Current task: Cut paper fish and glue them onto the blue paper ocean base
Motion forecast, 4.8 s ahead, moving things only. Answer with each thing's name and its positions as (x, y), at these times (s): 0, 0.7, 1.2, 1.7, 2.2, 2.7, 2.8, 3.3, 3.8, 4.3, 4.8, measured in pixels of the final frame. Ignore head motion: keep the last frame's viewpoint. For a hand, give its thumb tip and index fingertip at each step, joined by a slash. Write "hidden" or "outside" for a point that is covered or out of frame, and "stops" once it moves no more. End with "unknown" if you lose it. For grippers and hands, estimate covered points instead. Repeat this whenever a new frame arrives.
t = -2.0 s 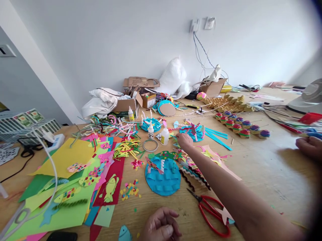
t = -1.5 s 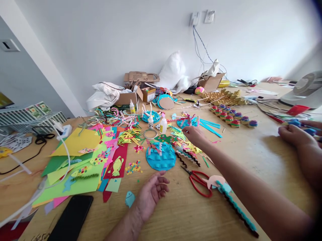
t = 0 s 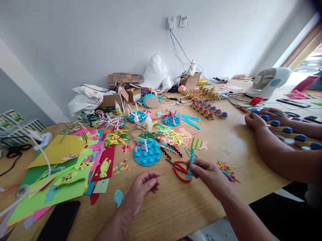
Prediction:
yellow-striped paper fish on teal pipe cleaner: (193, 153) (158, 145) (161, 153) (159, 157) (155, 155) (158, 152) (159, 151) (152, 147) (152, 147) (150, 148) (149, 149)
left hand: (157, 179)/(159, 175) (153, 169)/(152, 166) (158, 178)/(156, 177) (156, 176)/(156, 175) (152, 169)/(152, 169) (146, 164)/(147, 161) (146, 165)/(147, 161) (146, 172)/(154, 166) (147, 171)/(152, 164) (146, 169)/(153, 160) (144, 164)/(152, 155)
right hand: (188, 164)/(185, 166) (151, 160)/(153, 162) (152, 172)/(157, 173) (152, 170)/(158, 175) (151, 165)/(157, 170) (152, 156)/(155, 160) (153, 155)/(157, 159) (151, 154)/(152, 156) stops

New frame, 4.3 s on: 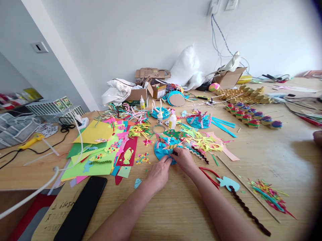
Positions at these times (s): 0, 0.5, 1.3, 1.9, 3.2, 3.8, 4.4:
left hand: (167, 167)/(175, 160) (166, 161)/(174, 154) (166, 159)/(174, 152) stops

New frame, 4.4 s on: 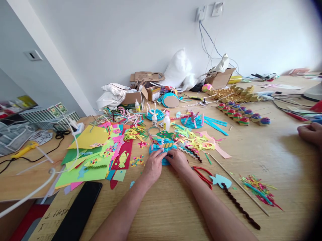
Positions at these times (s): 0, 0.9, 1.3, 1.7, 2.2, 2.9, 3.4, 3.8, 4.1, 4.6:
red-striped blue paper fish on brown pipe cleaner: (230, 195) (230, 195) (230, 196) (215, 168) (170, 153) (166, 156) (171, 154) (222, 174) (226, 185) (223, 184)
left hand: (159, 158)/(168, 153) (162, 158)/(169, 152) (162, 158)/(169, 152) (162, 158)/(170, 152) (162, 160)/(169, 157) (163, 161)/(167, 159) (162, 160)/(168, 153) (162, 159)/(169, 151) stops
right hand: (166, 156)/(166, 158) (219, 184)/(219, 185) (243, 207)/(242, 211) (209, 177)/(206, 178) (171, 162)/(168, 162) (169, 161)/(164, 161) (174, 161)/(170, 162) (223, 182)/(219, 182) (232, 191)/(231, 191) (181, 166)/(178, 169)

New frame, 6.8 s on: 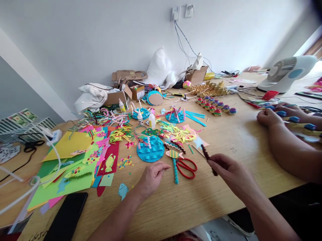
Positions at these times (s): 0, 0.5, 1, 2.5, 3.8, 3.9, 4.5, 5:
red-striped blue paper fish on brown pipe cleaner: (206, 155) (161, 140) (157, 142) (147, 142) (140, 147) (139, 147) (135, 152) (136, 151)
left hand: (164, 169)/(172, 169) (160, 165)/(158, 159) (157, 164)/(158, 162) (151, 165)/(150, 164) (148, 166)/(146, 165) (148, 166)/(146, 166) (146, 167)/(144, 167) (142, 161)/(141, 159)
right hand: (205, 162)/(205, 165) (164, 147)/(164, 148) (157, 152)/(159, 150) (150, 154)/(152, 152) (144, 158)/(147, 156) (143, 158)/(147, 157) (142, 160)/(145, 157) (144, 157)/(144, 156)

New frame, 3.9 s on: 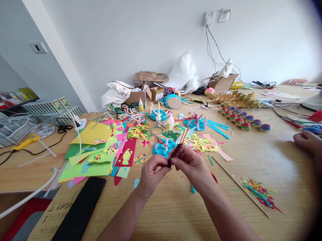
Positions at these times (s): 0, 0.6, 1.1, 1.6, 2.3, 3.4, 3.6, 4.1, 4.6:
red-striped blue paper fish on brown pipe cleaner: (179, 147) (176, 150) (174, 149) (174, 150) (174, 148) (172, 156) (171, 155) (171, 154) (204, 150)
left hand: (171, 168)/(168, 167) (168, 168)/(167, 167) (166, 161)/(164, 159) (168, 162)/(164, 161) (172, 162)/(168, 162) (164, 171)/(171, 167) (164, 170)/(170, 166) (166, 169)/(171, 167) (163, 170)/(170, 165)
right hand: (170, 158)/(173, 158) (169, 160)/(171, 158) (168, 157)/(169, 157) (166, 158)/(170, 159) (169, 157)/(172, 157) (171, 161)/(170, 161) (171, 161)/(170, 161) (170, 160)/(170, 161) (200, 160)/(199, 158)

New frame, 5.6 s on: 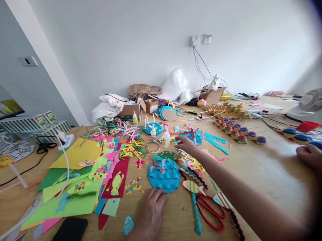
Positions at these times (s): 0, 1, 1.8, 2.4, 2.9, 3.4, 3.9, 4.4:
clear glue bottle with yellow label: (166, 138) hidden (205, 223) (185, 175) (178, 173) (177, 172) (175, 172) (174, 172)
left hand: (159, 203)/(169, 196) (173, 206)/(177, 194) (186, 205)/(195, 202) (163, 205)/(168, 196) (166, 208)/(168, 192) stops

